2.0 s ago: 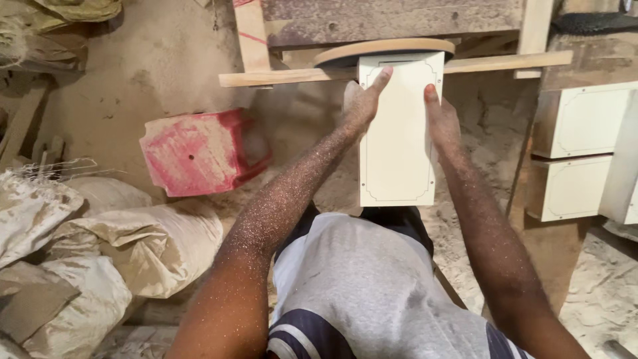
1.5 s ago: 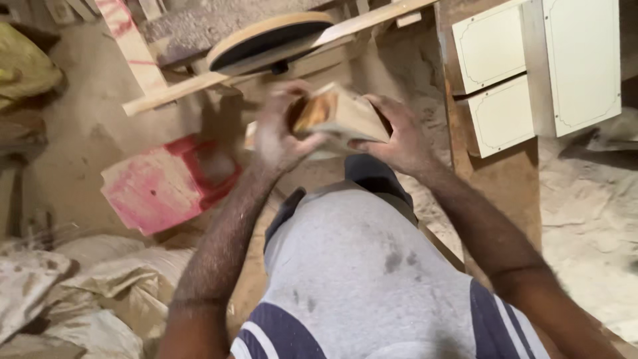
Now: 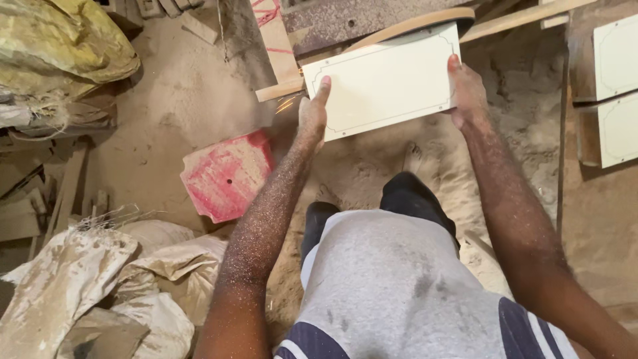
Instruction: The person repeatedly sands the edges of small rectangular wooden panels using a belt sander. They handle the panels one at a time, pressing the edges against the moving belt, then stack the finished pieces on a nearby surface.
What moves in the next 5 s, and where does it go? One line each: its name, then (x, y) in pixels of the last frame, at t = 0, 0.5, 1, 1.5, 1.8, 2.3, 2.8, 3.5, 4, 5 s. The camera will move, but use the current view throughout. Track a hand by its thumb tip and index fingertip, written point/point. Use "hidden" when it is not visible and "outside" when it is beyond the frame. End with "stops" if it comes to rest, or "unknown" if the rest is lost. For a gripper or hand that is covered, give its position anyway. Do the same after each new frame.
narrow cream-faced wooden panel: (382, 82) (429, 68) (472, 50) (502, 186) (528, 236) (616, 304) (540, 147) (475, 103) stops
left hand: (327, 78)/(327, 91) (371, 65)/(348, 86) (398, 57)/(372, 70) (408, 197)/(398, 147) (440, 233)/(425, 176) (523, 307)/(532, 224) (331, 217)/(320, 199) (302, 233)/(289, 223) (264, 226)/(253, 219) (248, 232)/(241, 229)
right hand: (456, 55)/(438, 59) (509, 49)/(489, 55) (544, 49)/(520, 46) (523, 172)/(498, 151) (531, 205)/(508, 177) (534, 254)/(484, 216) (537, 173)/(504, 165) (411, 190)/(417, 173) (391, 207)/(399, 208) (359, 250)/(358, 249)

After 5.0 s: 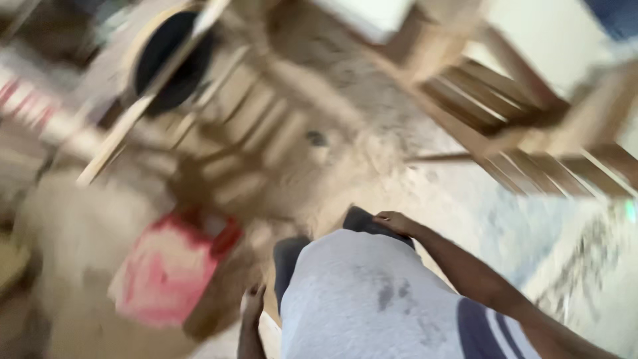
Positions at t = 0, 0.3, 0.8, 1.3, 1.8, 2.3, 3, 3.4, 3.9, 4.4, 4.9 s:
tall stack of cream wooden panels: (573, 160) (573, 160) (573, 160) (573, 160) (555, 153) (610, 158) (626, 175) (504, 208) (272, 256) (143, 289) (90, 293)
left hand: (267, 275)/(262, 277) (274, 262)/(262, 260) (348, 222)/(336, 214) (436, 170)/(424, 172) (428, 163)/(428, 172) (471, 181)/(459, 176) (477, 164)/(472, 163) (387, 180)/(389, 171) (245, 261)/(260, 238) (158, 286)/(178, 265) (134, 310)/(153, 283)
right hand: (371, 219)/(372, 220) (412, 229)/(404, 231) (484, 227)/(471, 236) (528, 205)/(506, 202) (503, 187)/(478, 183) (531, 188)/(500, 185) (539, 203)/(503, 200) (483, 185)/(447, 180) (305, 199)/(291, 200) (187, 234)/(194, 233) (161, 224)/(168, 225)

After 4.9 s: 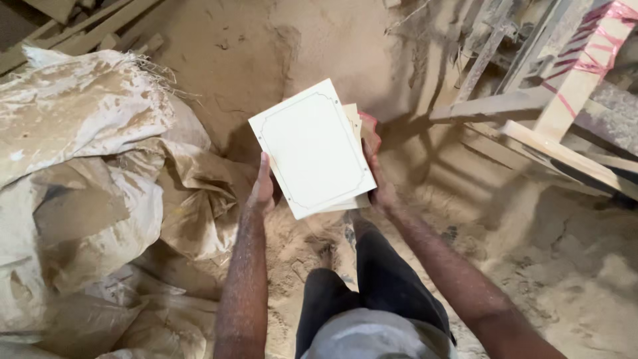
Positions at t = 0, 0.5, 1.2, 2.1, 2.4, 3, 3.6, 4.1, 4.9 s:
tall stack of cream wooden panels: (314, 150) (334, 195) stops
short stack of cream wooden panels: outside outside outside outside outside outside (426, 335) (275, 170) (240, 223)
wide cream-faced wooden panel: outside outside outside outside outside outside outside (252, 179) outside
left hand: (259, 156)/(283, 149) (248, 226)/(258, 203) (381, 330)/(375, 310) outside outside outside (320, 303)/(346, 274) (191, 193)/(217, 172) outside
right hand: (374, 157)/(358, 147) (383, 217)/(382, 203) outside outside outside outside (494, 356)/(449, 310) (327, 156)/(301, 137) outside

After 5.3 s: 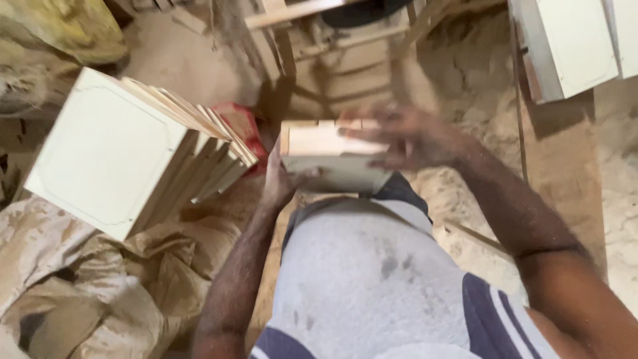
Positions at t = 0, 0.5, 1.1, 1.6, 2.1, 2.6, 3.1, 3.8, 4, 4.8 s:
wide cream-faced wooden panel: (334, 155) (354, 94) (323, 56) (341, 59) (364, 60) (394, 54) (413, 41) (314, 41) (320, 42) (380, 41)
left hand: (321, 169)/(294, 131) (326, 70)/(311, 67) (285, 23)/(298, 39) (304, 23)/(309, 40) (333, 24)/(335, 39) (365, 15)/(352, 44) (405, 45)/(377, 5) (267, 30)/(284, 38) (272, 28)/(288, 40) (336, 20)/(320, 49)
right hand: (370, 163)/(352, 132) (397, 68)/(387, 64) (351, 10)/(351, 24) (368, 12)/(372, 35) (394, 9)/(396, 31) (427, 8)/(425, 33) (428, 54)/outside (359, 6)/(358, 24) outside/(365, 23) (428, 3)/(427, 30)

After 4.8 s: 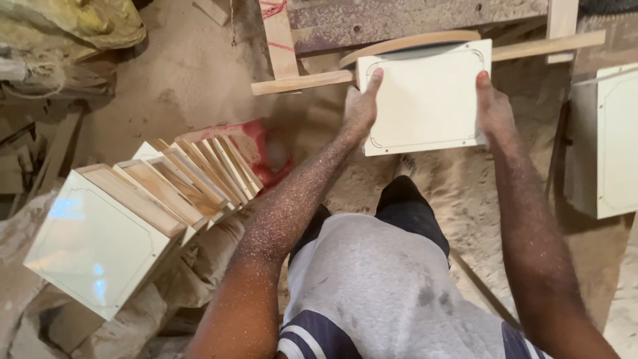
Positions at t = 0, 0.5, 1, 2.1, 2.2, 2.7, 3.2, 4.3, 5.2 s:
wide cream-faced wooden panel: (424, 98) (492, 107) (385, 135) (394, 104) (402, 104) (443, 101) (406, 150) (382, 86) (462, 132)
left hand: (378, 74)/(355, 93) (446, 75)/(416, 77) (340, 98)/(343, 93) (366, 63)/(357, 78) (375, 65)/(367, 76) (410, 62)/(383, 84) (349, 116)/(301, 79) (339, 63)/(339, 79) (390, 148)/(366, 102)
right hand: (485, 74)/(477, 87) (522, 93)/(558, 77) (414, 107)/(403, 102) (434, 70)/(437, 82) (444, 74)/(443, 86) (485, 72)/(470, 94) (420, 139)/(423, 121) (444, 61)/(437, 80) (508, 153)/(516, 113)

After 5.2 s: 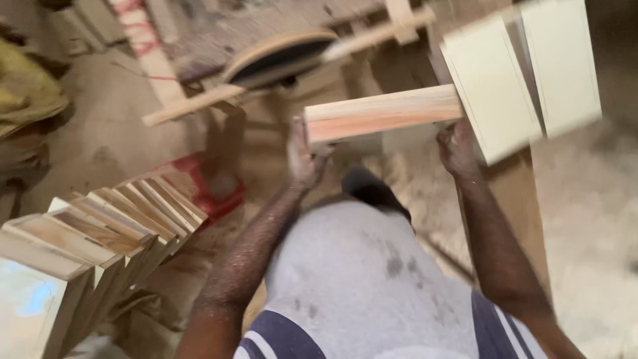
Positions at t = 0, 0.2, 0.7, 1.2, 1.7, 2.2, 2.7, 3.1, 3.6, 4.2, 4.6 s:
wide cream-faced wooden panel: (384, 115) (403, 180) (517, 229) (509, 200) (544, 190) stops
wide cream-faced wooden panel: (28, 309) (28, 309) (28, 309) (28, 309) (28, 309) outside (220, 236) (313, 136) (256, 103) (267, 114) (297, 110)
left hand: (341, 146)/(313, 110) (361, 191)/(351, 149) (328, 223)/(321, 203) (296, 242)/(288, 222) (68, 242)/(2, 257) (74, 314)/(37, 328) (254, 230)/(227, 183) (290, 116)/(278, 112) (227, 83)/(245, 88) (247, 88)/(256, 98) (277, 82)/(283, 99)
right hand: (441, 130)/(445, 95) (407, 196)/(434, 144) (517, 245)/(499, 240) (506, 208)/(514, 217) (280, 181)/(272, 165) (91, 254)/(102, 210) (303, 214)/(292, 185) (349, 114)/(348, 105) (285, 68)/(297, 69) (304, 76)/(329, 82) (330, 73)/(344, 82)

